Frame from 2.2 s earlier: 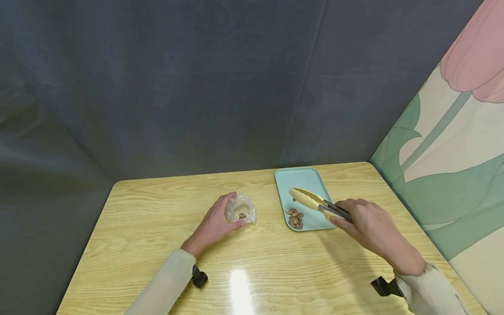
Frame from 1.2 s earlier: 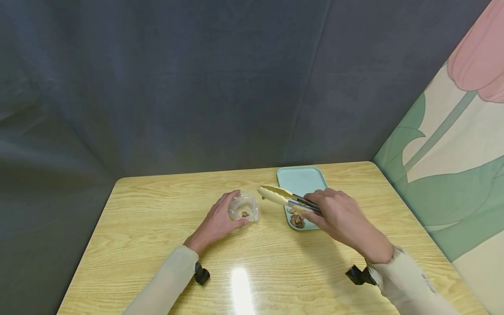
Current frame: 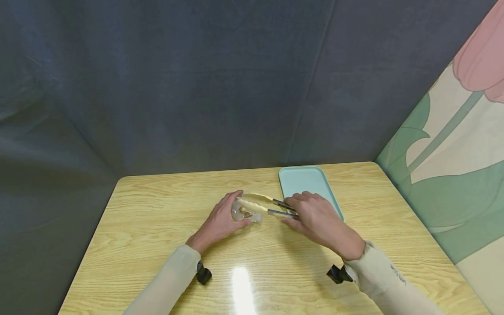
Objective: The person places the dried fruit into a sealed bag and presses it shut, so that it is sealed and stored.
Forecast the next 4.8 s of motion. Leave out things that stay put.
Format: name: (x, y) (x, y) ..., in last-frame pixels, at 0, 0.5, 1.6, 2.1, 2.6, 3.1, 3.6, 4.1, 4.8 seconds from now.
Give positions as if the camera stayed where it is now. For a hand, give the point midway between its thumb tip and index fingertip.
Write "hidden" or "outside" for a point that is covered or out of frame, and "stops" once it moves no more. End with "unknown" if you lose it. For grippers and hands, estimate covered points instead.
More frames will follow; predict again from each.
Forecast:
metal tongs with yellow tips: (270, 207) (280, 202) (330, 213) (333, 218) (331, 223) (329, 224) (333, 225) (336, 223) (335, 213)
right hand: (290, 214) (299, 210) (347, 223) (350, 230) (348, 235) (348, 241) (349, 242) (354, 240) (354, 231)

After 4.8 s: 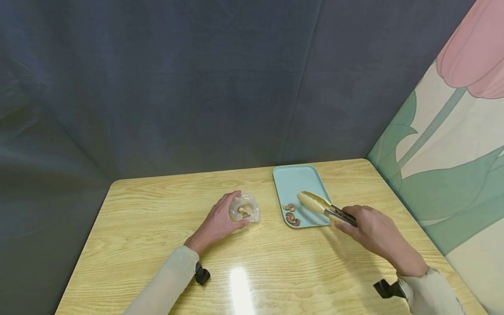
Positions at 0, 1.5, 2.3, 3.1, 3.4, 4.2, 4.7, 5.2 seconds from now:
metal tongs with yellow tips: (328, 209) (291, 195) (274, 204) (270, 205) (277, 202) (306, 202) (317, 209) (319, 216)
right hand: (346, 226) (309, 207) (292, 212) (289, 213) (295, 213) (326, 217) (335, 223) (337, 232)

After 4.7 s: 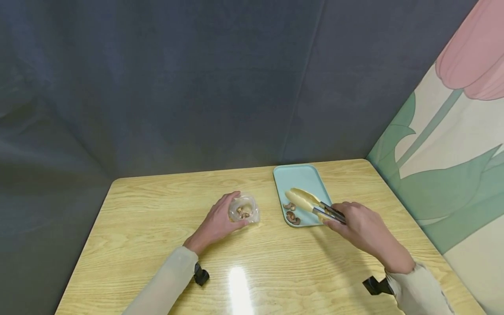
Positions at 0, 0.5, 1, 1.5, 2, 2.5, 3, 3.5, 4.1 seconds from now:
right hand: (335, 221) (336, 230) (335, 232) (333, 231) (333, 232) (336, 231) (340, 231) (341, 227) (334, 215)

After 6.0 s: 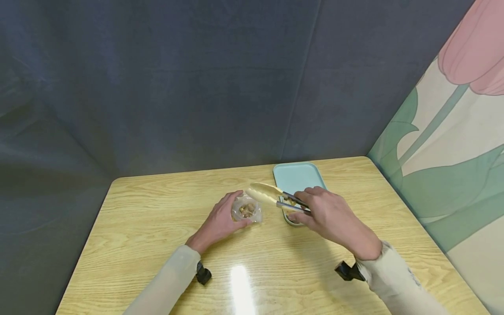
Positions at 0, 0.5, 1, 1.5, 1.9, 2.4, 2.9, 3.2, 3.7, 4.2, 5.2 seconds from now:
metal tongs with yellow tips: (280, 199) (306, 196) (315, 202) (314, 208) (314, 209) (312, 209) (312, 208) (316, 205) (318, 205) (316, 200) (291, 200)
right hand: (299, 209) (325, 209) (333, 216) (331, 220) (330, 222) (329, 222) (329, 221) (335, 220) (335, 219) (333, 213) (309, 210)

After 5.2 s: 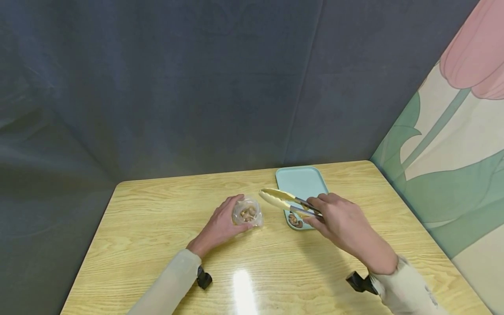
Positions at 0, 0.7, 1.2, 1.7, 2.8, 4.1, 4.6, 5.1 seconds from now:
metal tongs with yellow tips: (293, 204) (279, 210) (286, 206) (305, 206) (322, 225) (319, 221) stops
right hand: (312, 214) (298, 217) (305, 215) (323, 216) (339, 238) stops

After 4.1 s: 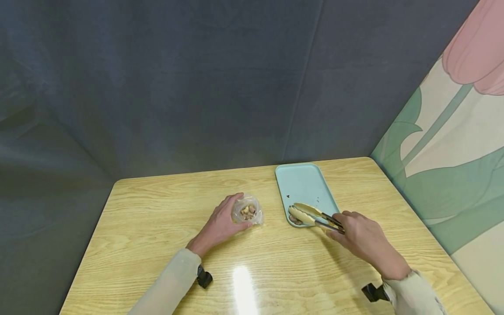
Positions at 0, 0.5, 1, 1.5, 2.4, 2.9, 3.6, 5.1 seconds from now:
metal tongs with yellow tips: (319, 219) (318, 220) (320, 217) (325, 210) (315, 214) (320, 211) (315, 201) (282, 212)
right hand: (336, 232) (337, 235) (339, 232) (343, 227) (334, 229) (339, 227) (333, 214) (302, 220)

